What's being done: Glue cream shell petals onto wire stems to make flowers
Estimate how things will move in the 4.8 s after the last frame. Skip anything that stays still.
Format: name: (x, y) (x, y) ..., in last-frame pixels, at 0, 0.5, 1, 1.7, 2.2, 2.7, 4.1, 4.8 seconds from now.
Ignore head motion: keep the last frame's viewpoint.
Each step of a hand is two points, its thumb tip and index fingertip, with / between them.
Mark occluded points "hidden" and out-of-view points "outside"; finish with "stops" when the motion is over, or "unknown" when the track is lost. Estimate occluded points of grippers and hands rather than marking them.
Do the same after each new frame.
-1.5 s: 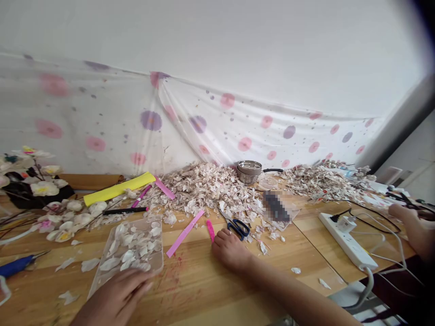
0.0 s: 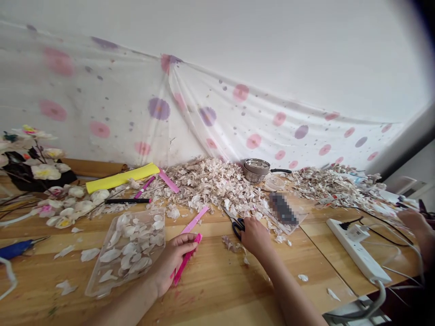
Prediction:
bright pink crepe paper strip: (186, 260) (185, 257) (182, 259) (183, 267) (191, 259) (199, 252) (194, 246) (200, 257)
dark blue-handled scissors: (236, 225) (245, 229) (249, 225) (209, 236) (218, 235) (217, 238) (223, 232) (214, 239)
left hand: (202, 244)/(201, 240) (200, 239)/(198, 240) (198, 237)/(197, 238) (203, 246)/(203, 250) (205, 246)/(203, 255) (207, 249)/(200, 260) (195, 247)/(196, 227) (200, 253)/(204, 236)
right hand: (244, 231)/(244, 227) (250, 234)/(249, 235) (245, 227)/(247, 226) (197, 244)/(206, 227) (206, 238)/(214, 226) (203, 242)/(212, 227) (214, 233)/(216, 227) (204, 244)/(207, 237)

